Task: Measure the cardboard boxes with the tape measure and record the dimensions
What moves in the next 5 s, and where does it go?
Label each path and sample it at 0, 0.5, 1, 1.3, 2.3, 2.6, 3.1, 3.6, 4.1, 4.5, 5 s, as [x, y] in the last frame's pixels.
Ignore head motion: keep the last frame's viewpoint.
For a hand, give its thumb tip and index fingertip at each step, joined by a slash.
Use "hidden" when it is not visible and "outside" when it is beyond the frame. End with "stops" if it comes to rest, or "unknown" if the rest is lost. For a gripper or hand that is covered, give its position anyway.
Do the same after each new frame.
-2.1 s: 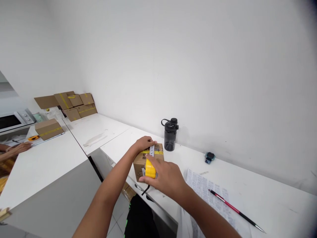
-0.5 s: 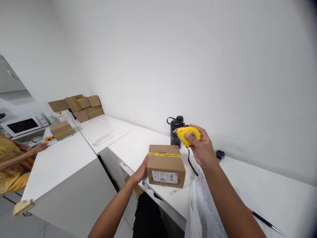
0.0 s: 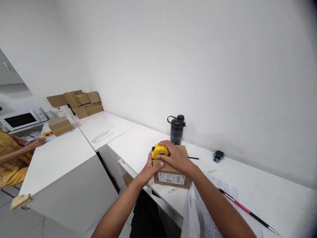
small cardboard box with yellow tape: [172, 171] [173, 171] [172, 170] [172, 166] [173, 167] [174, 171] [167, 165] [170, 153] [169, 145] stops
yellow tape measure: [160, 151] [156, 151] [163, 152] [184, 154] [167, 154] [148, 153] [162, 146] [273, 185] outside outside outside
red and black pen: [247, 211] [247, 211] [247, 211] [247, 211] [247, 211] [247, 211] [247, 211] [247, 211] [247, 211] [239, 192] outside
left hand: [163, 162]/[157, 149] [162, 161]/[150, 147] [160, 162]/[158, 151] [159, 161]/[159, 152] [157, 161]/[158, 152] [158, 161]/[148, 149] [151, 164]/[141, 153] [159, 150]/[165, 149] [239, 207]/[240, 200] outside outside
right hand: [160, 155]/[157, 147] [160, 154]/[153, 146] [169, 154]/[161, 149] [190, 154]/[184, 147] [176, 155]/[169, 144] [156, 156]/[149, 144] [167, 146]/[167, 136] [272, 182]/[291, 175] outside [259, 204]/[253, 203] [261, 223]/[261, 225]

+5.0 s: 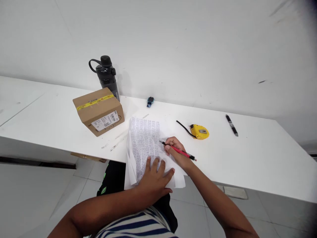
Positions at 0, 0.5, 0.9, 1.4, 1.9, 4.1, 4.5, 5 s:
small cardboard box with yellow tape: [99, 112] [99, 112] [99, 112] [99, 112] [99, 112] [107, 125] [109, 132] [109, 131]
yellow tape measure: [200, 132] [200, 132] [200, 132] [200, 132] [200, 132] [118, 96] [66, 109] [60, 113]
red and black pen: [179, 151] [180, 153] [181, 152] [181, 152] [181, 152] [105, 193] stops
right hand: [165, 146]/[166, 146] [163, 146]/[173, 156] [163, 147]/[172, 157] [163, 147]/[173, 156] [164, 146]/[173, 157] [126, 105]/[132, 82] [84, 115]/[77, 96] [78, 113]/[72, 105]

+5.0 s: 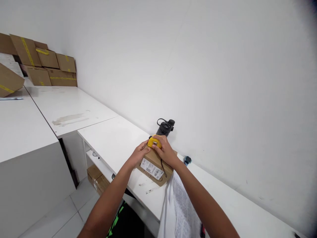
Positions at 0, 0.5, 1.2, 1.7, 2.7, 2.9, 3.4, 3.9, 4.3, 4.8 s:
small cardboard box with yellow tape: [155, 167] [158, 161] [156, 164] [157, 167] [157, 171] [158, 172] [158, 171] [156, 170] [161, 168] [160, 168]
yellow tape measure: [155, 143] [190, 163] [154, 139] [164, 139] [161, 143] [161, 144] [161, 142] [173, 162] [189, 185] [187, 184]
right hand: [154, 145]/[152, 138] [189, 166]/[189, 157] [153, 143]/[152, 131] [163, 139]/[165, 132] [158, 144]/[157, 136] [158, 145]/[157, 136] [158, 144]/[160, 130] [171, 164]/[173, 149] [184, 188]/[190, 170] [182, 186]/[189, 169]

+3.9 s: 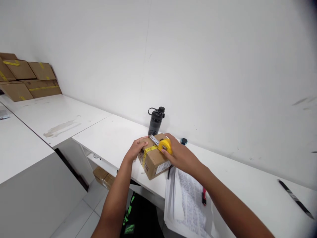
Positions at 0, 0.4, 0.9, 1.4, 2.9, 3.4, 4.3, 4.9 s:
small cardboard box with yellow tape: [154, 157] [158, 155] [158, 155] [158, 155] [158, 147] [153, 143] [153, 143] [151, 140]
yellow tape measure: [165, 146] [181, 163] [180, 162] [180, 162] [234, 175] [240, 179] [242, 178] [236, 178]
left hand: [148, 142]/[150, 137] [149, 143]/[151, 137] [149, 143]/[151, 137] [149, 143]/[151, 136] [166, 165]/[143, 145] [139, 155]/[126, 143] [195, 174]/[197, 167] [172, 149]/[166, 134]
right hand: [164, 149]/[164, 135] [179, 166]/[182, 150] [177, 165]/[182, 150] [177, 165]/[183, 148] [231, 169]/[242, 169] [238, 175]/[243, 176] [218, 185]/[205, 178] [240, 178]/[252, 183]

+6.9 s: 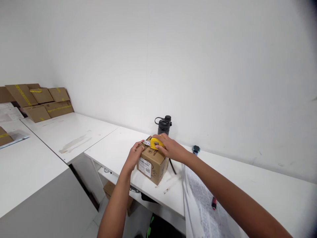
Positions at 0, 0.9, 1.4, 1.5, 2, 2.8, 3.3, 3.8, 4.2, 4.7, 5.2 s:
small cardboard box with yellow tape: [153, 164] [153, 163] [153, 162] [155, 162] [157, 152] stops
yellow tape measure: [157, 143] [153, 142] [146, 138] [148, 138] [239, 165] [205, 159] [206, 165] [210, 166] [209, 168] [210, 168] [210, 166]
red and black pen: [214, 202] [214, 202] [214, 202] [214, 202] [214, 202] [212, 195] [264, 218] [269, 216] [268, 214] [270, 218] [269, 215]
left hand: [143, 147]/[144, 141] [145, 146]/[144, 141] [144, 145]/[144, 140] [144, 145]/[143, 140] [151, 149]/[148, 142] [210, 166]/[210, 159] [212, 173]/[211, 167] [210, 170]/[218, 169] [213, 169]/[215, 168] [211, 166]/[212, 167] [211, 165]/[210, 168]
right hand: [157, 145]/[152, 138] [153, 144]/[151, 136] [147, 143]/[146, 131] [147, 143]/[145, 131] [245, 161]/[235, 156] [224, 197]/[216, 194] [248, 200]/[231, 200] [236, 199]/[244, 216] [235, 200]/[243, 217] [237, 200]/[246, 219] [237, 200]/[251, 220]

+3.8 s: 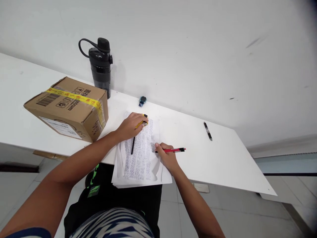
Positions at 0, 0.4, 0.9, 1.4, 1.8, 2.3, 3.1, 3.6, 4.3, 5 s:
yellow tape measure: [142, 121] [141, 123] [142, 123] [141, 121] [143, 122] [143, 123] [144, 123] [142, 126] [130, 141] [97, 221]
red and black pen: [171, 150] [171, 149] [172, 152] [172, 150] [172, 150] [172, 150] [172, 152] [155, 126] stops
left hand: [142, 124]/[149, 122] [144, 123]/[146, 122] [144, 120]/[144, 121] [143, 119]/[143, 122] [144, 119]/[144, 122] [144, 119]/[145, 122] [146, 124]/[147, 123] [144, 128]/[148, 128] [128, 142]/[122, 142] [38, 229]/[62, 196]
right hand: [155, 144]/[157, 154] [155, 145]/[157, 154] [155, 145]/[158, 155] [156, 145]/[160, 156] [157, 144]/[159, 155] [157, 145]/[163, 156] [162, 141]/[162, 142] [167, 141]/[169, 134] [127, 150]/[132, 134] [110, 182]/[115, 170]

